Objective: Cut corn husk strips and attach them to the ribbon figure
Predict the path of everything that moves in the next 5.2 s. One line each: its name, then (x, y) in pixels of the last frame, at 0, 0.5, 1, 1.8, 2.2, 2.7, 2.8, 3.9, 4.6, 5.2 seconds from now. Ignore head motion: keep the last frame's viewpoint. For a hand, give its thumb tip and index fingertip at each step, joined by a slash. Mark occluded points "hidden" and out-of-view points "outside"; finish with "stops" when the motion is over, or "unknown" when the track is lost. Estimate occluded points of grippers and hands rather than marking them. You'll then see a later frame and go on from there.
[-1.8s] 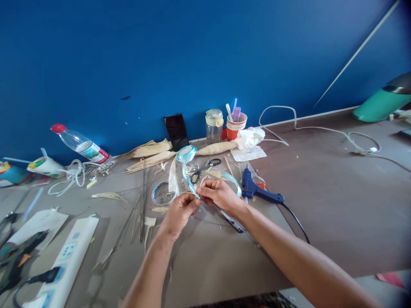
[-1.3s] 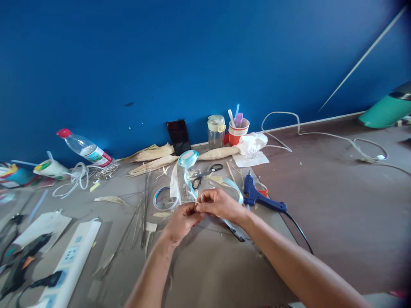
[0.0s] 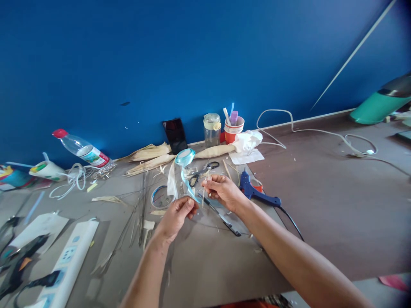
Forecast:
thin wire with husk-wrapped tip: (201, 204) (200, 206) (186, 196) (176, 195) (163, 193) (161, 192) (162, 192) (176, 201) (173, 188) (172, 191)
left hand: (196, 201)/(197, 210) (197, 201)/(205, 207) (186, 194)/(186, 196) (173, 190)/(171, 197) (169, 194)/(170, 205) (173, 189)/(165, 183) (172, 189)/(166, 184) (176, 193)/(175, 209) (175, 190)/(171, 185) (174, 191)/(169, 179)

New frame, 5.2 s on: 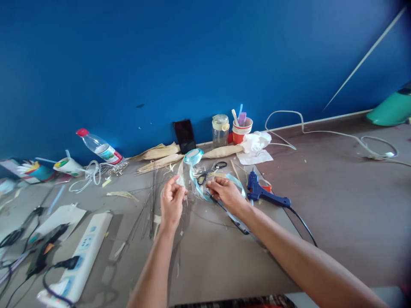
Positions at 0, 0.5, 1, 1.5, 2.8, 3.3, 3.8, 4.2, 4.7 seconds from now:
thin wire with husk-wrapped tip: (182, 187) (181, 187) (175, 184) (177, 184) (191, 190) (192, 194) (195, 199) (170, 185) (201, 195)
small corn husk piece: hidden hidden (220, 175) (221, 175) (198, 191) (196, 197) (200, 205) (187, 185) (204, 197)
left hand: (184, 187)/(179, 176) (186, 187)/(185, 178) (177, 185)/(177, 181) (179, 186)/(178, 182) (196, 191)/(199, 190) (203, 196)/(200, 203) (204, 201)/(202, 206) (182, 186)/(168, 176) (205, 195)/(206, 198)
right hand: (206, 182)/(212, 189) (206, 181)/(210, 190) (197, 199)/(212, 204) (235, 161)/(226, 171) (204, 187)/(205, 197) (206, 200)/(205, 204) (213, 195)/(212, 199) (220, 176)/(223, 179) (206, 189)/(206, 192)

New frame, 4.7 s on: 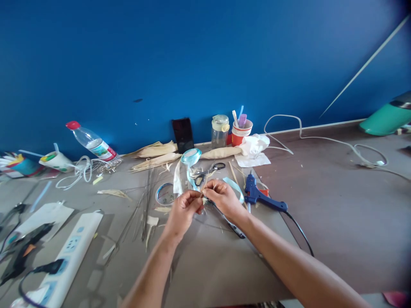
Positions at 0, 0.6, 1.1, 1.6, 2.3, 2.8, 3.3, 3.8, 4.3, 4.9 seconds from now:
thin wire with husk-wrapped tip: (199, 197) (196, 199) (200, 200) (186, 196) (189, 196) (191, 192) (184, 193) (180, 197) (186, 188) (180, 189)
left hand: (203, 197)/(204, 200) (196, 196)/(197, 205) (204, 204)/(204, 194) (192, 195)/(191, 202) (187, 193)/(187, 199) (194, 193)/(195, 193) (192, 192)/(192, 203) (186, 190)/(186, 200) (192, 192)/(190, 187) (192, 192)/(188, 193)
right hand: (204, 190)/(204, 194) (202, 188)/(204, 196) (209, 180)/(213, 190) (202, 187)/(209, 196) (199, 190)/(207, 200) (202, 186)/(210, 198) (198, 193)/(210, 202) (196, 192)/(205, 202) (199, 190)/(209, 200) (200, 190)/(208, 200)

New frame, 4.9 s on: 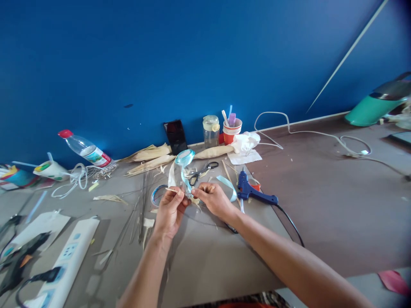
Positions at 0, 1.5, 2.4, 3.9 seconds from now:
thin wire with husk-wrapped tip: (172, 190) (191, 198) (195, 199) (184, 191)
left hand: (184, 192)/(180, 193) (196, 199)/(194, 202) (196, 201)/(195, 204) (187, 193)/(188, 196)
right hand: (191, 190)/(200, 199) (190, 191)/(200, 200) (206, 173)/(213, 180) (219, 163)/(205, 170)

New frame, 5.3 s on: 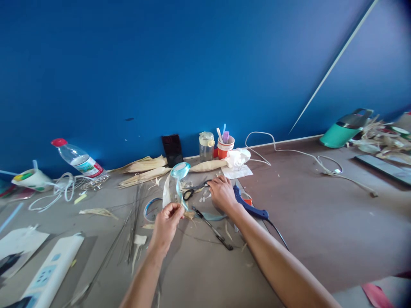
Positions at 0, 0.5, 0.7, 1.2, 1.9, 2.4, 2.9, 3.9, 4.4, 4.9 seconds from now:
black-handled scissors: (198, 188) (197, 186) (196, 182) (191, 188) (185, 189) (181, 194) (184, 195) (187, 195) (182, 195) (185, 197)
thin wire with husk-wrapped tip: (180, 205) (174, 201) (173, 199) (175, 201) (154, 198) (157, 197) (163, 203) (163, 201) (157, 200) (159, 200)
left hand: (185, 207)/(184, 210) (177, 204)/(177, 206) (177, 203)/(176, 205) (180, 208)/(178, 211) (163, 205)/(161, 209) (164, 204)/(163, 207) (169, 210)/(167, 212) stops
right hand: (211, 187)/(207, 184) (213, 183)/(211, 183) (212, 180)/(210, 177) (204, 187)/(201, 185) (205, 194)/(200, 194) (201, 197)/(196, 199) (199, 193)/(198, 199) (196, 199)/(196, 203) (196, 200)/(194, 202) (199, 198)/(195, 204)

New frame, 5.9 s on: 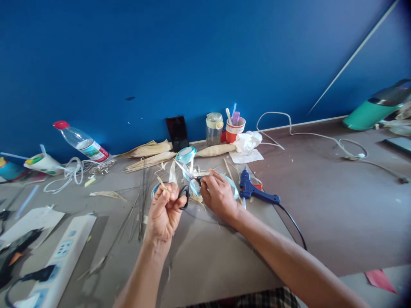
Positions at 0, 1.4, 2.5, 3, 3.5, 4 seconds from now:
black-handled scissors: (190, 179) (190, 179) (183, 174) (185, 175) stops
left hand: (170, 191)/(168, 194) (171, 190)/(169, 194) (162, 187)/(159, 192) (164, 188)/(159, 193) stops
right hand: (204, 183)/(201, 188) (203, 183)/(201, 188) (221, 162)/(225, 169) (224, 161)/(222, 163) (225, 161)/(228, 162) (233, 154)/(230, 160)

